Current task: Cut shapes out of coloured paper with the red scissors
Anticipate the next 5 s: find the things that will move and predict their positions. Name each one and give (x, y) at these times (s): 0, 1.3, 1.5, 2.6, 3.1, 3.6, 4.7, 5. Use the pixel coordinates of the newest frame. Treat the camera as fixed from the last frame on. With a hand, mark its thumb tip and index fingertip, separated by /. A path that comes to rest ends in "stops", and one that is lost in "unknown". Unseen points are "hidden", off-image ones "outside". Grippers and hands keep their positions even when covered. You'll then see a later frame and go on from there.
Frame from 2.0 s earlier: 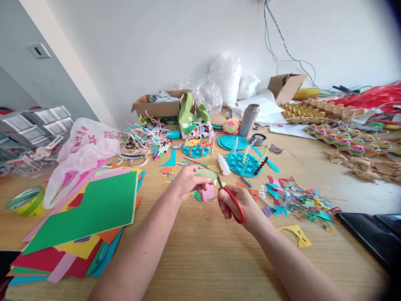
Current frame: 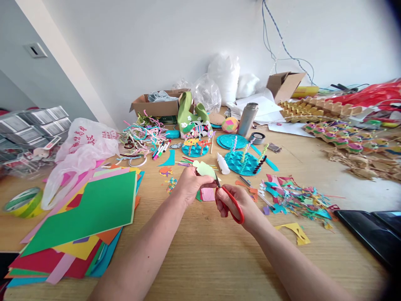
light green paper shape: (205, 170) (205, 168) (205, 168) (204, 168) (203, 172) (203, 181) (207, 195) (208, 195)
left hand: (217, 179)/(214, 174) (219, 179)/(214, 173) (219, 179)/(214, 173) (217, 176)/(212, 173) (210, 170)/(204, 160) (208, 180)/(206, 172) (216, 185)/(212, 185) (217, 185)/(213, 186)

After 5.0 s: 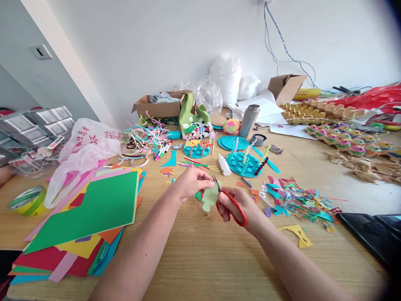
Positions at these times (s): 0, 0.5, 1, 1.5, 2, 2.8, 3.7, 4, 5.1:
red-handled scissors: (229, 201) (229, 202) (228, 200) (228, 201) (218, 207) (256, 213) (255, 210) (244, 195) (233, 191)
light green paper shape: (210, 196) (210, 196) (211, 196) (210, 195) (182, 164) (193, 169) (226, 216) (219, 205) (167, 165)
light green paper offcut: hidden hidden hidden hidden (209, 210) (238, 194) hidden hidden hidden
left hand: (219, 186)/(215, 186) (219, 186)/(214, 186) (220, 186)/(214, 186) (219, 184)/(213, 184) (184, 151)/(181, 152) (193, 156)/(189, 156) (233, 202)/(230, 203) (230, 194)/(226, 191) (165, 164)/(165, 167)
right hand: (213, 195)/(221, 206) (213, 195)/(220, 207) (213, 196)/(220, 206) (213, 197)/(222, 206) (216, 202)/(220, 202) (250, 205)/(254, 206) (228, 204)/(243, 201) (222, 191)/(234, 187) (222, 182)/(231, 182)

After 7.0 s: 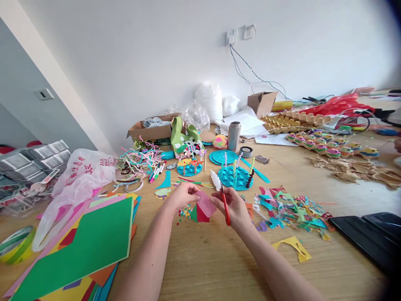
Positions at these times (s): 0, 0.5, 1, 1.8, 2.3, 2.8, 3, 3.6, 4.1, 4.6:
red-handled scissors: (225, 204) (227, 206) (233, 203) (239, 201) (239, 201) (230, 194) (228, 200) (227, 201) (237, 198) (242, 197)
small pink paper rectangle: (206, 203) (209, 196) (215, 191) (220, 189) (221, 183) (209, 171) (207, 171) (210, 174) (210, 172) (218, 180)
left hand: (202, 200)/(201, 198) (204, 187)/(202, 186) (202, 177)/(199, 178) (221, 187)/(220, 191) (223, 180)/(222, 185) (217, 175)/(215, 175) (215, 173)/(211, 174) (218, 176)/(214, 175) (219, 176)/(215, 176) (227, 184)/(224, 186)
right hand: (210, 199)/(219, 197) (212, 199)/(222, 199) (220, 194)/(229, 197) (226, 190)/(234, 194) (223, 191)/(233, 194) (221, 182)/(223, 189) (217, 187)/(220, 195) (215, 194)/(221, 200) (225, 188)/(229, 193) (228, 184)/(233, 189)

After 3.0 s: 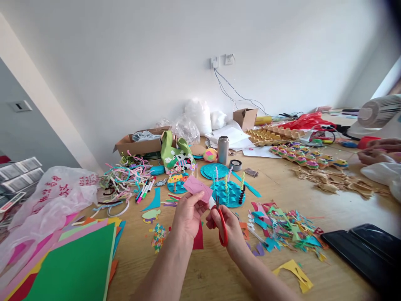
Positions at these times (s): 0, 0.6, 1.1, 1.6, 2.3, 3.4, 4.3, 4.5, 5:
red-handled scissors: (221, 221) (221, 223) (231, 218) (236, 217) (222, 223) stops
small pink paper rectangle: (198, 189) (201, 191) (201, 189) (209, 198) (199, 187) (201, 189) stops
left hand: (206, 192)/(203, 192) (210, 194)/(206, 192) (210, 194)/(207, 193) (219, 203)/(216, 204) (211, 195)/(206, 194) (213, 196)/(210, 199) stops
right hand: (210, 207)/(213, 215) (208, 215)/(214, 221) (218, 208)/(222, 212) (221, 204)/(226, 208) (210, 213)/(213, 219) stops

